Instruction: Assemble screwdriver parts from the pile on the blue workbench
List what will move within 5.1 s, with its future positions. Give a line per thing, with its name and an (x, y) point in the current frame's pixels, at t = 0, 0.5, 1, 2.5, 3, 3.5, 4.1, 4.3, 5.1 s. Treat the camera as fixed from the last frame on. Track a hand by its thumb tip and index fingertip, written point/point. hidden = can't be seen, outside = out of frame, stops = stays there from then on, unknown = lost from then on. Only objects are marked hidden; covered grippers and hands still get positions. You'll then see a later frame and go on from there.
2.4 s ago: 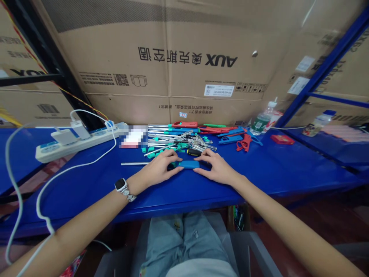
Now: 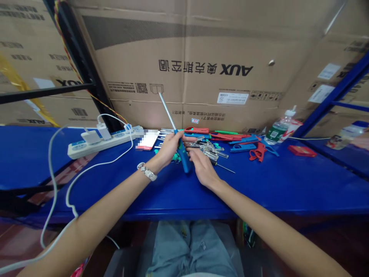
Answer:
blue-handled tool with long metal shaft: (181, 148) (166, 147) (160, 155) (172, 155) (177, 155) (180, 155) (183, 150) (184, 151) (191, 150)
small green plastic collar: hidden hidden hidden (203, 143) (189, 152) (192, 149) (197, 145) (196, 146) (207, 140)
left hand: (186, 131)/(186, 141) (172, 150)/(168, 154) (170, 154)/(167, 158) (177, 155)/(174, 157) (179, 157)/(178, 154) (183, 159)/(189, 148) (175, 156)/(173, 156) (178, 157)/(174, 158) (189, 161)/(186, 155)
right hand: (191, 152)/(183, 149) (185, 155)/(184, 154) (184, 148)/(186, 149) (204, 142)/(204, 142) (188, 151)/(190, 149) (178, 154)/(187, 154) (198, 138)/(200, 144) (196, 139)/(199, 145) (201, 138)/(193, 151)

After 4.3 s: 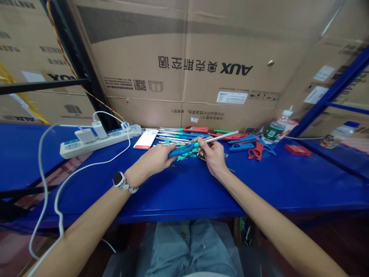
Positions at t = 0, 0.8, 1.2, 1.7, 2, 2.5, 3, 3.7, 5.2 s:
blue-handled tool with long metal shaft: (187, 148) (195, 147) (200, 152) (187, 156) (176, 171) (194, 171) (175, 172) stops
black and yellow screwdriver: (201, 156) (201, 156) (201, 156) (201, 156) (201, 156) (211, 158) (206, 154) (201, 137) (205, 138)
small green plastic collar: (197, 145) (208, 139) (202, 135) hidden hidden hidden hidden hidden hidden
left hand: (177, 155)/(173, 156) (189, 159)/(185, 154) (174, 167)/(172, 166) (163, 148)/(157, 153) (179, 161)/(173, 163) (195, 175)/(195, 170) (186, 159)/(182, 163) (186, 155)/(184, 156) (184, 157)/(183, 160)
right hand: (197, 137)/(200, 144) (202, 136)/(193, 150) (202, 134)/(199, 146) (187, 164)/(185, 152) (174, 179)/(174, 170) (209, 161)/(205, 156) (199, 155)/(198, 150) (188, 140)/(192, 143) (196, 135)/(194, 145)

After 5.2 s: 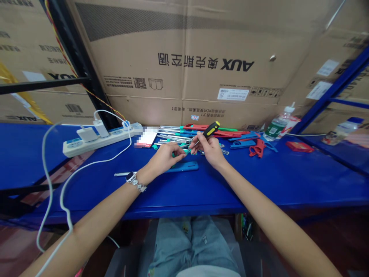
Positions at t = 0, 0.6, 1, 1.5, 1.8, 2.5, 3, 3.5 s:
blue-handled tool with long metal shaft: (173, 168) (173, 168) (188, 164) (186, 165) (186, 165) (173, 168) stops
black and yellow screwdriver: (205, 135) (210, 132) (209, 137) (202, 141) (201, 141) (202, 140) (198, 141) (201, 138)
left hand: (185, 155)/(184, 157) (195, 159)/(191, 158) (196, 169)/(194, 163) (196, 169)/(194, 163) (196, 169)/(194, 164) (210, 132)/(201, 127) (205, 126)/(206, 125) (208, 129)/(208, 130)
right hand: (197, 132)/(195, 143) (198, 132)/(199, 143) (198, 137)/(199, 149) (191, 141)/(195, 152) (190, 142)/(194, 152) (188, 143)/(194, 152) (190, 146)/(195, 148) (192, 145)/(194, 145)

